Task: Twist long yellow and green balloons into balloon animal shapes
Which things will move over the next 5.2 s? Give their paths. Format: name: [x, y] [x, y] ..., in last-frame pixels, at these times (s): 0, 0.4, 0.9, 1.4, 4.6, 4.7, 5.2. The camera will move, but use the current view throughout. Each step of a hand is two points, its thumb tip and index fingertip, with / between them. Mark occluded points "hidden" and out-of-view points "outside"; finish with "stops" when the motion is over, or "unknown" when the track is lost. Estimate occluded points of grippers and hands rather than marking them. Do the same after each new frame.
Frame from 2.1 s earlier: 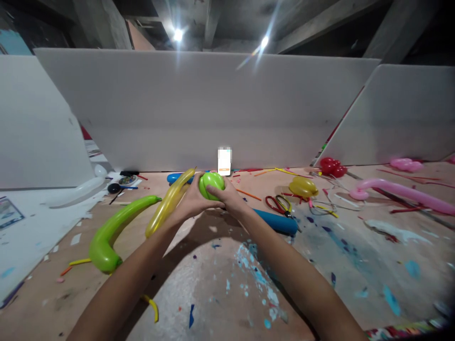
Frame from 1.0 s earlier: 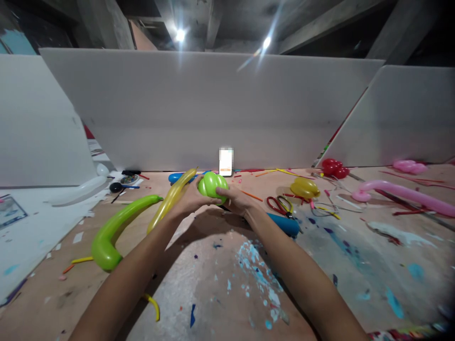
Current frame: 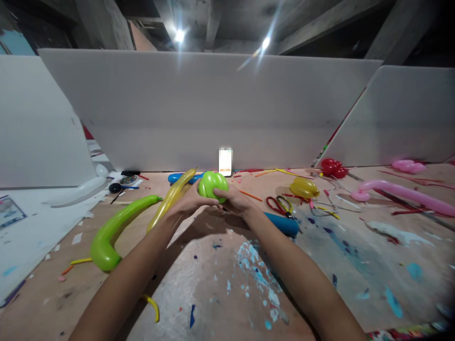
left hand: [218, 202]/[215, 178] [215, 197]/[217, 184] [215, 196]/[217, 184] [214, 197]/[215, 184] [211, 193]/[207, 188] [211, 193]/[206, 188] [207, 191]/[205, 183]
right hand: [213, 192]/[210, 185] [213, 192]/[211, 187] [212, 193]/[210, 187] [210, 192]/[210, 187] [209, 200]/[210, 190] stops

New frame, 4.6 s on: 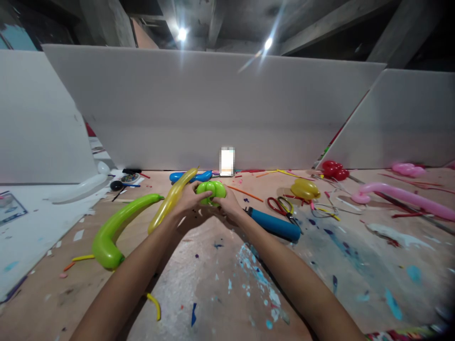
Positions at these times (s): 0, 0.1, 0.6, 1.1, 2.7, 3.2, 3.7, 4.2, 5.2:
green twisted balloon figure: [211, 192] [212, 192] [210, 191] [209, 179] [162, 181] stops
long green balloon: [118, 221] [118, 221] [118, 221] [118, 221] [118, 221] [106, 198] [94, 173] [114, 183] [114, 183]
long yellow balloon: [171, 198] [171, 198] [171, 198] [171, 198] [171, 198] [168, 176] [138, 162] [129, 185] [201, 179]
left hand: [213, 193]/[209, 187] [213, 193]/[208, 187] [209, 190]/[207, 182] [214, 192]/[211, 180] [164, 172]/[157, 167] [173, 170]/[167, 162] [137, 161]/[131, 148] [128, 190]/[117, 186] [217, 187]/[214, 185]
right hand: [211, 200]/[211, 190] [212, 199]/[214, 190] [211, 198]/[214, 186] [221, 182]/[214, 182] [170, 340]/[144, 340] unknown

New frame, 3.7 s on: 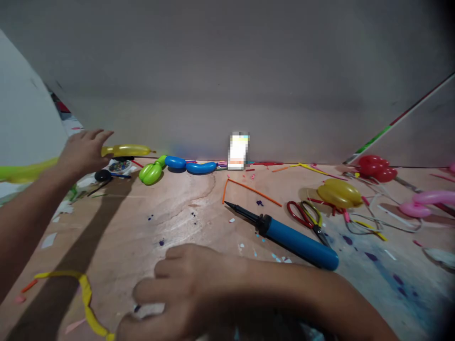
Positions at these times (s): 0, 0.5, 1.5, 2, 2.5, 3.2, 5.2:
long green balloon: [18, 173] [38, 197] stops
long yellow balloon: [110, 152] [107, 181] [200, 185] [191, 193] [189, 193] [183, 192] [158, 209]
left hand: [117, 148]/[111, 130] [111, 185]/[100, 178] [224, 189]/[220, 184] [221, 190]/[219, 187] [220, 188]/[215, 179] [216, 188]/[212, 175] [222, 189]/[217, 196]
right hand: [151, 330]/outside [199, 240]/[189, 229] [240, 173]/[241, 175] [236, 190]/[231, 176] [230, 184]/[228, 174] [236, 172]/[233, 176] [337, 182]/[349, 183]

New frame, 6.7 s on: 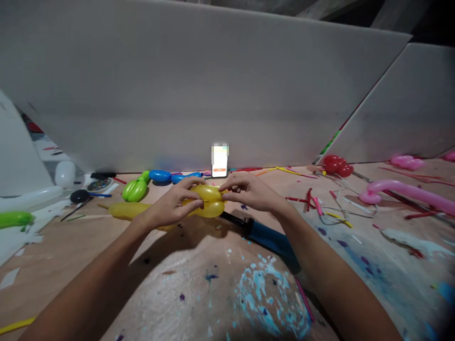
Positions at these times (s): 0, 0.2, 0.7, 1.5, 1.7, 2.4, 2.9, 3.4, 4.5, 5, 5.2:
long yellow balloon: [153, 214] [150, 214] [152, 196] [162, 216] [161, 216] [159, 213] [157, 214] [157, 214] [147, 221] [144, 225] [143, 225]
yellow twisted balloon figure: [207, 201] [207, 197] [201, 178] [222, 215] [220, 216] [214, 213] [213, 209] [215, 210] [209, 213] [215, 214] [211, 205]
left hand: [203, 202]/[205, 208] [202, 199]/[204, 206] [204, 198]/[208, 199] [217, 204]/[224, 206] [217, 204]/[224, 206] [210, 200]/[218, 202] [206, 198]/[216, 193] [204, 194]/[208, 180] [207, 193]/[206, 186] [209, 195]/[209, 188] [208, 193]/[207, 190]
right hand: [222, 196]/[218, 194] [222, 186]/[223, 190] [221, 185]/[221, 190] [211, 196]/[212, 202] [209, 195]/[212, 200] [210, 193]/[208, 195] [211, 190]/[209, 192] [212, 188]/[214, 191] [207, 197]/[202, 190] [210, 192]/[205, 192] [221, 181]/[218, 185]

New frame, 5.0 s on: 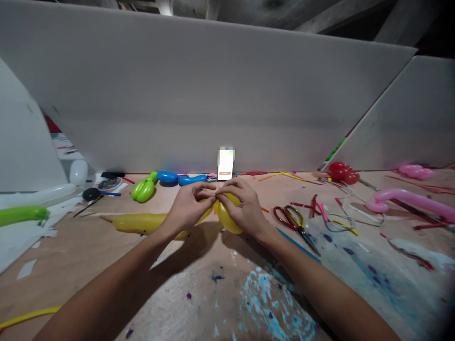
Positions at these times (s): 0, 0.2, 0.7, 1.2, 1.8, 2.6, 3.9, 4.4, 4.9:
long yellow balloon: [156, 224] [155, 223] [160, 224] [156, 226] [165, 246] [155, 247] [168, 249] [167, 251] [171, 249]
yellow twisted balloon figure: [229, 213] [228, 205] [225, 212] [228, 215] [227, 211] [221, 224] [236, 216] [242, 229] [245, 233]
left hand: [217, 197]/[217, 190] [216, 195]/[215, 192] [218, 193]/[215, 190] [217, 200]/[219, 199] [219, 195]/[214, 200] [221, 205]/[223, 211] [229, 205]/[230, 211] [230, 211]/[230, 224] [229, 208]/[228, 217]
right hand: [219, 194]/[214, 194] [230, 184]/[227, 187] [222, 201]/[213, 200] [227, 195]/[221, 196] [224, 201]/[216, 200] [221, 198]/[218, 200] [222, 196]/[220, 198] [224, 213]/[223, 206] [224, 216]/[222, 216]

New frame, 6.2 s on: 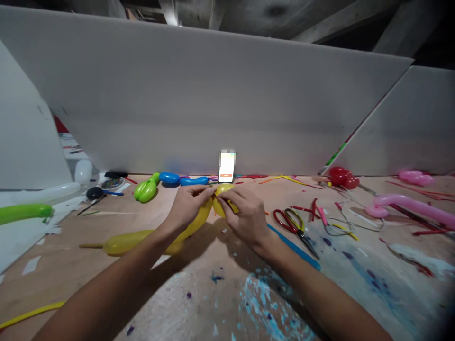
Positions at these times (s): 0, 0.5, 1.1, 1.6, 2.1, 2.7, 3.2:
long yellow balloon: [161, 242] [158, 233] [155, 208] [148, 197] [150, 195] [134, 208] [161, 223]
yellow twisted balloon figure: [225, 201] [230, 201] [236, 230] [233, 236] [231, 236] [226, 216] [214, 175]
left hand: [217, 189]/[221, 191] [222, 199]/[225, 199] [222, 205]/[229, 205] [219, 213]/[230, 211] [218, 213]/[231, 212] [219, 205]/[220, 203] [218, 198]/[219, 195]
right hand: [222, 198]/[217, 198] [221, 206]/[219, 192] [226, 207]/[220, 202] [223, 217]/[219, 220] [222, 207]/[219, 211] [224, 198]/[222, 201] [223, 199]/[220, 203]

